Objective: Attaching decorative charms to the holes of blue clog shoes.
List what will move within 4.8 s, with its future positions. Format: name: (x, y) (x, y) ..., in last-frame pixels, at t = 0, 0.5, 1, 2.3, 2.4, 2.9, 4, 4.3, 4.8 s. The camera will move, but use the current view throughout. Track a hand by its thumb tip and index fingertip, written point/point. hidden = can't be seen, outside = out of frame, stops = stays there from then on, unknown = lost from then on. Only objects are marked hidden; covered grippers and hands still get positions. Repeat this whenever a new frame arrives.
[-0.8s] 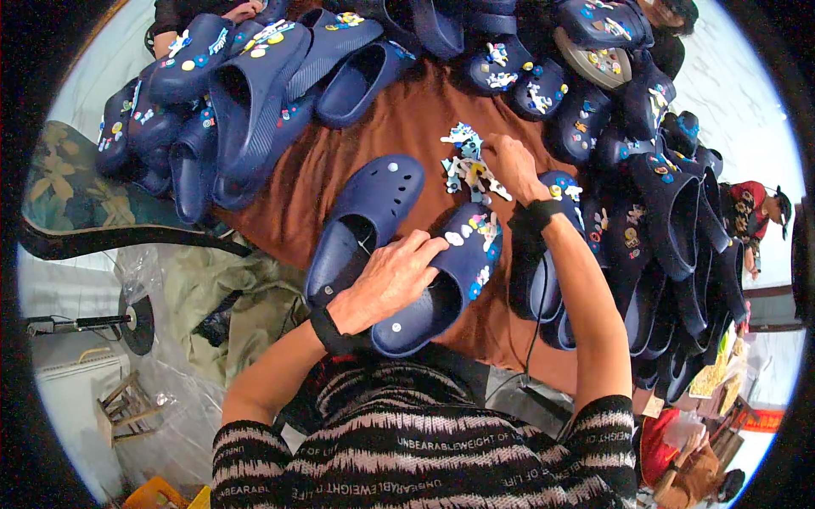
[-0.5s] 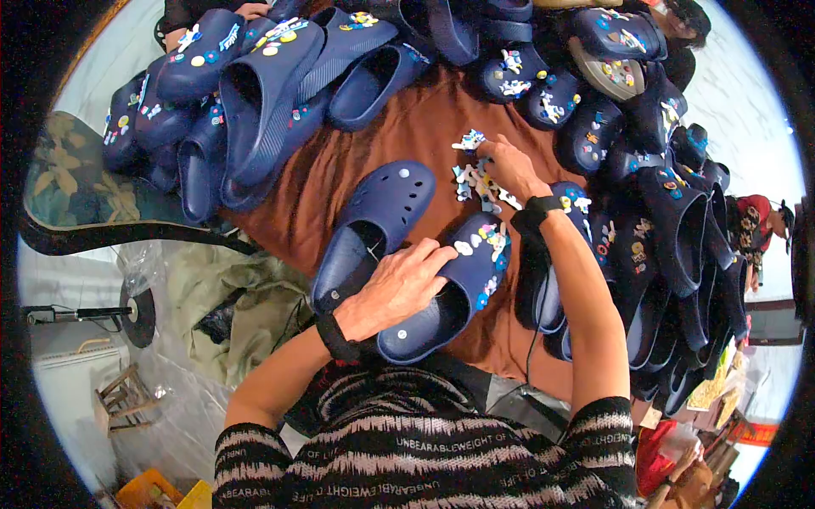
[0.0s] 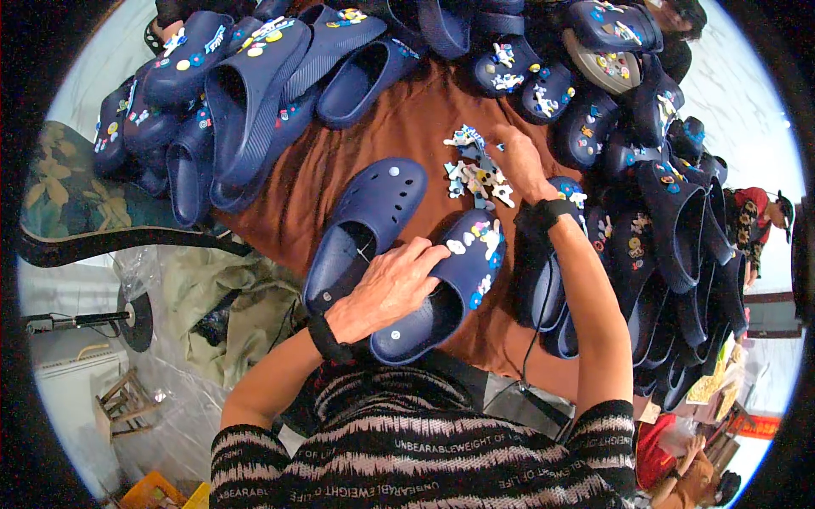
navy clog with many charms: (441, 286) (438, 288) (444, 289) (433, 298) (432, 298) (437, 301) (480, 338) stops
navy clog with empty holes: (363, 230) (363, 230) (363, 230) (363, 230) (363, 230) (363, 230) (390, 254) (396, 258) (408, 268)
small pink and white charm: hidden hidden (452, 185) (441, 249) (441, 249) (475, 288) stops
left hand: (430, 280)/(441, 253) (430, 279)/(442, 253) (426, 278)/(440, 252) (429, 277)/(430, 251) (429, 277)/(430, 252) (431, 277)/(441, 247) (392, 217)/(387, 199) (396, 221)/(392, 203) (406, 233)/(396, 212)
right hand: (484, 148)/(485, 137) (473, 171)/(470, 154) (459, 186)/(457, 174) (463, 267)/(448, 257) (464, 267)/(449, 257) (489, 260)/(475, 249) (469, 201)/(468, 198) (462, 164)/(456, 157) (476, 170)/(472, 164)

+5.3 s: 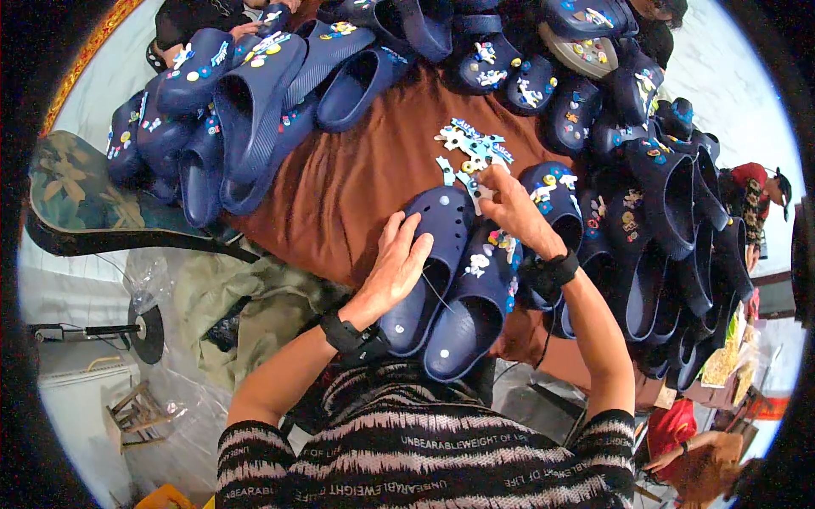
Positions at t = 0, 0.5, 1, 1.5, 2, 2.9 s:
white cartoon charm: hidden (485, 177) (484, 189) (480, 195) (456, 205) (455, 205)
left hand: (427, 238)/(413, 216) (428, 239)/(416, 215) (440, 201)/(445, 191) (426, 217)/(430, 194) stops
right hand: (482, 200)/(480, 180) (486, 185)/(488, 165) (488, 198)/(484, 180) (485, 206)/(480, 190) (470, 217)/(470, 210) (476, 226)/(466, 219)

